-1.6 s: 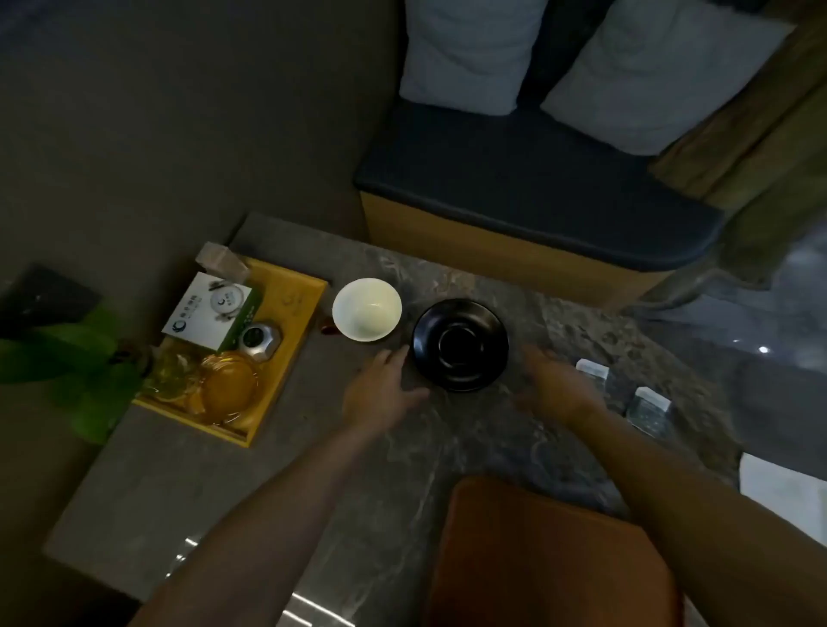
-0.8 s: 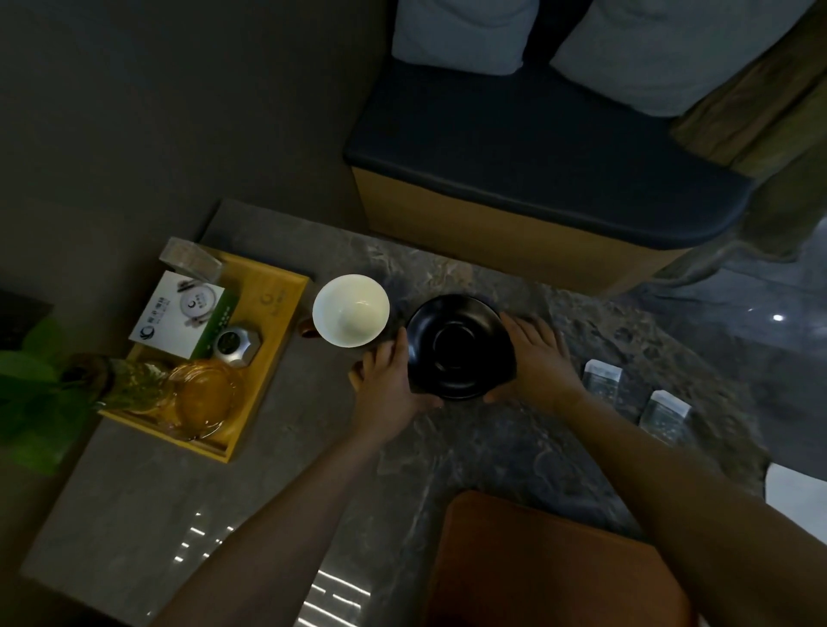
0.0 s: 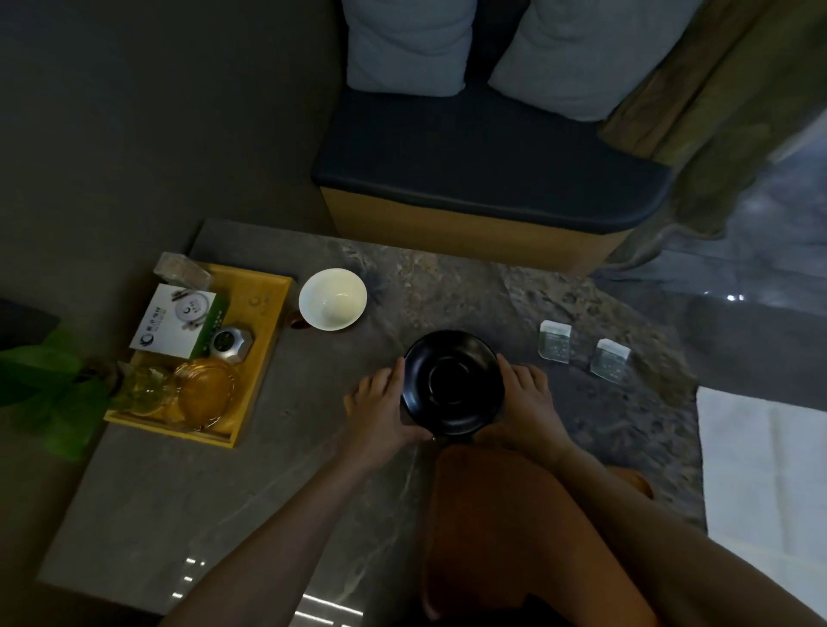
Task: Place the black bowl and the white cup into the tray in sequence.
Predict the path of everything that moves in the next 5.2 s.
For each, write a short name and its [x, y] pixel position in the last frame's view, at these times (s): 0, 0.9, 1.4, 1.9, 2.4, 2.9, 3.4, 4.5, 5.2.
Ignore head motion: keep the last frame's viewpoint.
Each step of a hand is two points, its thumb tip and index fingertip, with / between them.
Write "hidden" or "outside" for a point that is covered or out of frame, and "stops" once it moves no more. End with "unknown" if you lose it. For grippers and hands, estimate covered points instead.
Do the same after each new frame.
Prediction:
black shallow bowl: [452, 383] [495, 528] [488, 540] stops
left hand: [433, 430]/[399, 356] [469, 582]/[437, 478] [458, 593]/[435, 494] [457, 598]/[434, 496] [457, 596]/[434, 495] [448, 587]/[429, 509] [395, 573]/[380, 548] [266, 366]/[264, 357] [293, 319]/[295, 304]
right hand: [464, 432]/[499, 354] [498, 597]/[552, 504] [498, 606]/[546, 519] [499, 606]/[547, 521] [500, 607]/[548, 520] [526, 594]/[548, 524] [539, 584]/[531, 549] [398, 406]/[405, 381] [362, 336]/[364, 279]

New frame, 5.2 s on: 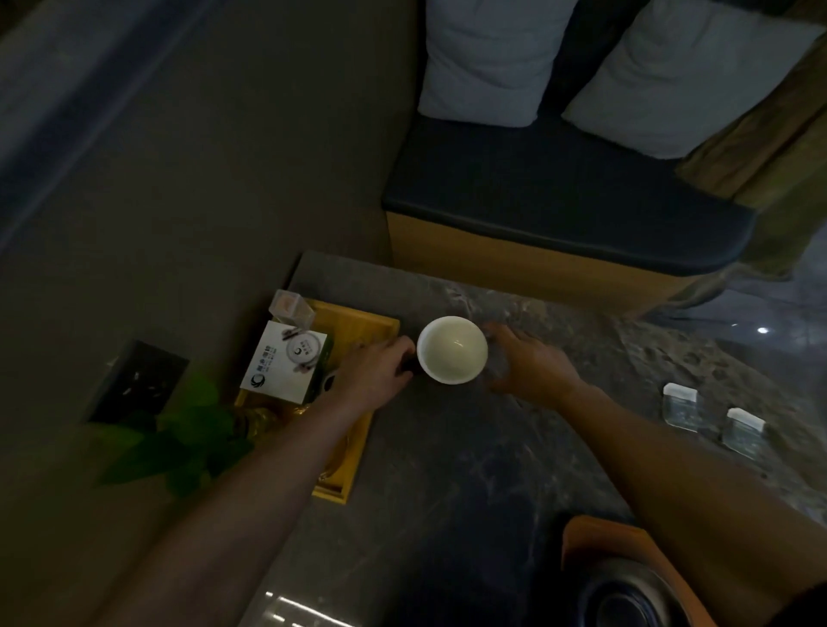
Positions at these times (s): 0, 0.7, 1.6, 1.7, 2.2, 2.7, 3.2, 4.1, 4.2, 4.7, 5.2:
cup with white interior: [452, 350] [455, 355] [552, 480] [571, 502] outside outside outside outside stops
left hand: [412, 369]/[413, 353] [414, 370]/[414, 355] [487, 479]/[491, 456] [506, 503]/[510, 478] outside/[612, 606] outside outside/[589, 619] outside/[577, 602] outside/[574, 606] outside/[575, 616] outside/[566, 611]
right hand: [483, 390]/[483, 328] [462, 395]/[478, 335] [555, 544]/[589, 461] [576, 571]/[611, 488] outside/[728, 617] outside outside outside/[690, 619] outside/[691, 619] outside/[692, 625] outside/[693, 613]

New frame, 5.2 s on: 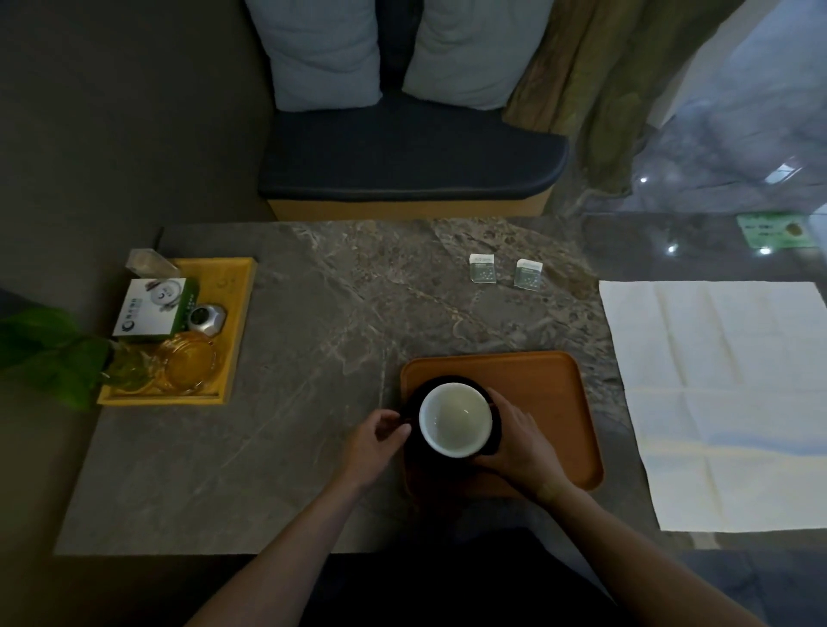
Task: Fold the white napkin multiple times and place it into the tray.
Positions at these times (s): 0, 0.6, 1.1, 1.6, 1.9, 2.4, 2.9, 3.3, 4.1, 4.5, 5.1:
white cloth napkin: [731, 402] [731, 402] [731, 402] [731, 402] [731, 402] [731, 402] [731, 402] [736, 415] [748, 374] [736, 355] [719, 355]
left hand: [407, 426]/[401, 420] [474, 505]/[463, 496] [627, 528]/[606, 505] [700, 526]/[680, 495] [705, 513]/[686, 481] [700, 529]/[687, 486] [741, 548]/[700, 511] [716, 569]/[718, 538] [699, 374]/[687, 374] [668, 321]/[664, 323] [625, 298]/[613, 301]
right hand: [461, 461]/[483, 389] [566, 511]/[572, 504] [760, 609]/[752, 583] outside outside outside outside outside outside outside outside/[817, 289]

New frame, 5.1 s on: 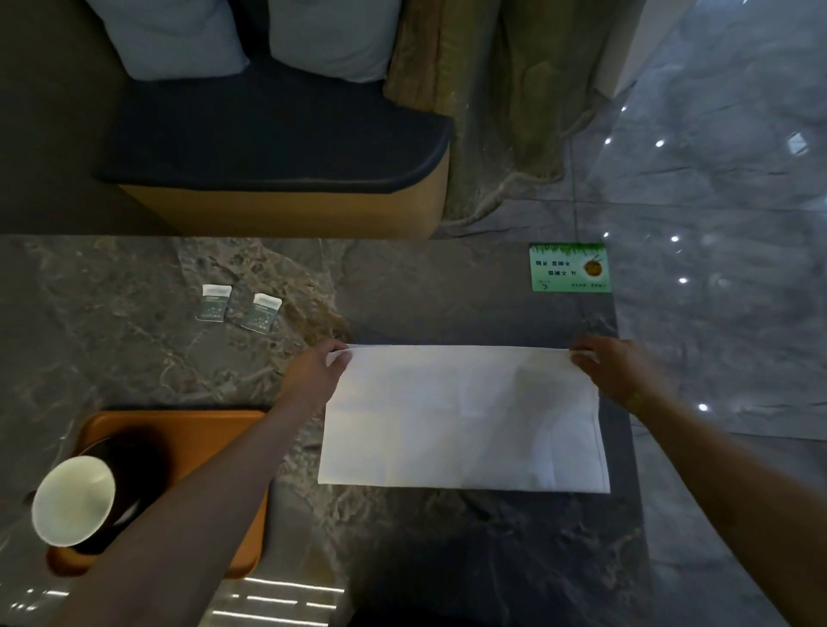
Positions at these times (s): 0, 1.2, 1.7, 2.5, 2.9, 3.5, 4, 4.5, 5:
white cloth napkin: [463, 418] [461, 414] [461, 414] [461, 414] [461, 413] [437, 418] [441, 438] [467, 432] [468, 424]
left hand: [347, 351]/[344, 351] [462, 432]/[454, 399] [444, 436]/[437, 397] [370, 426]/[356, 386] [356, 412]/[327, 388] [329, 392]/[329, 392] [372, 391]/[364, 392] [488, 414]/[480, 411] [534, 419]/[521, 407]
right hand: [575, 355]/[576, 350] [453, 461]/[469, 394] [480, 443]/[493, 398] [545, 448]/[567, 405] [559, 456]/[590, 417] [533, 464]/[566, 427] [519, 483]/[557, 442] [522, 488]/[554, 446] [535, 481]/[553, 444]

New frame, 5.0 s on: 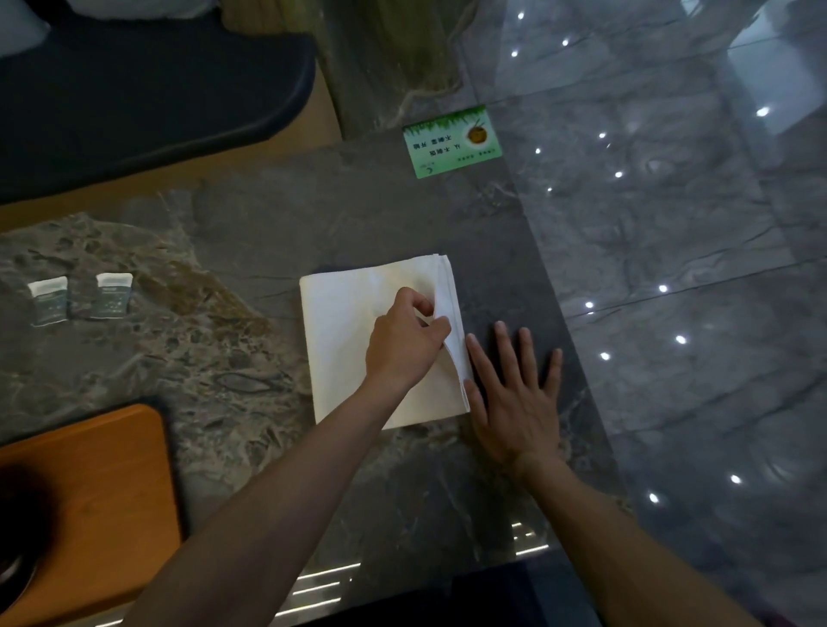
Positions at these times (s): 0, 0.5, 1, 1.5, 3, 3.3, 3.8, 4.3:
left hand: [446, 313]/[430, 306] [460, 315]/[445, 306] [431, 336]/[429, 322] [382, 367]/[375, 331] [348, 360]/[322, 321] [349, 448]/[327, 401] [309, 355]/[311, 345] [315, 299]/[310, 274]
right hand: [468, 380]/[479, 335] [472, 384]/[481, 338] [489, 366]/[491, 329] [384, 374]/[390, 322] [328, 298]/[308, 269] [327, 299]/[308, 265] [367, 287]/[365, 243] [433, 289]/[424, 249]

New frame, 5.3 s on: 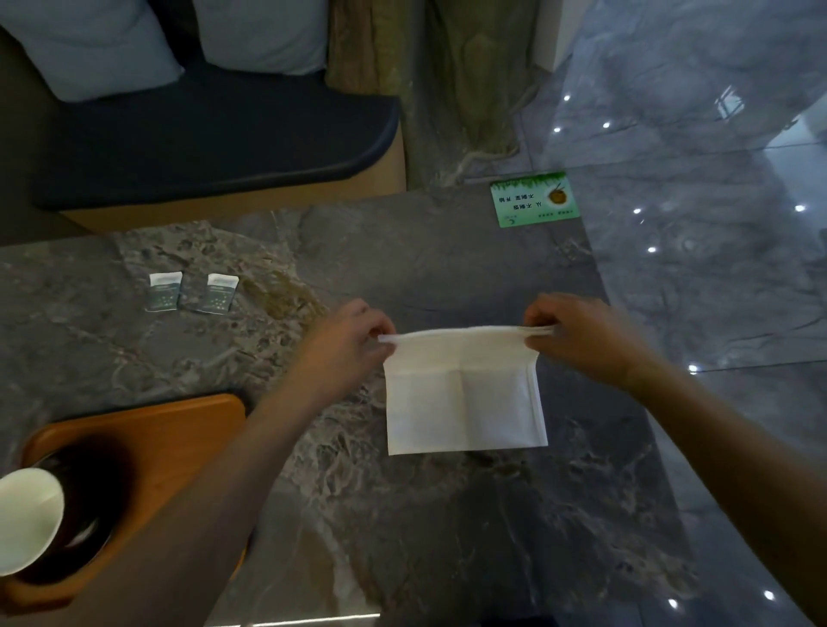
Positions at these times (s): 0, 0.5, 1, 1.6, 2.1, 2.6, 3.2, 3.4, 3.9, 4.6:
white cloth napkin: [464, 387] [465, 408] [466, 413] [463, 413] [463, 413] [463, 413] [465, 415] [467, 416] [481, 418] [529, 406]
left hand: [389, 346]/[390, 338] [389, 442]/[393, 427] [390, 460]/[394, 444] [436, 413]/[435, 391] [455, 409]/[447, 369] [421, 414]/[404, 366] [413, 415]/[396, 372] [414, 413]/[389, 391] [425, 417]/[404, 379] [542, 396]/[520, 363]
right hand: [530, 339]/[529, 333] [538, 444]/[529, 426] [539, 460]/[532, 438] [483, 427]/[486, 386] [459, 415]/[467, 367] [492, 412]/[510, 363] [527, 433]/[548, 378] [529, 435]/[549, 381] [526, 439]/[546, 384] [512, 456]/[536, 388]

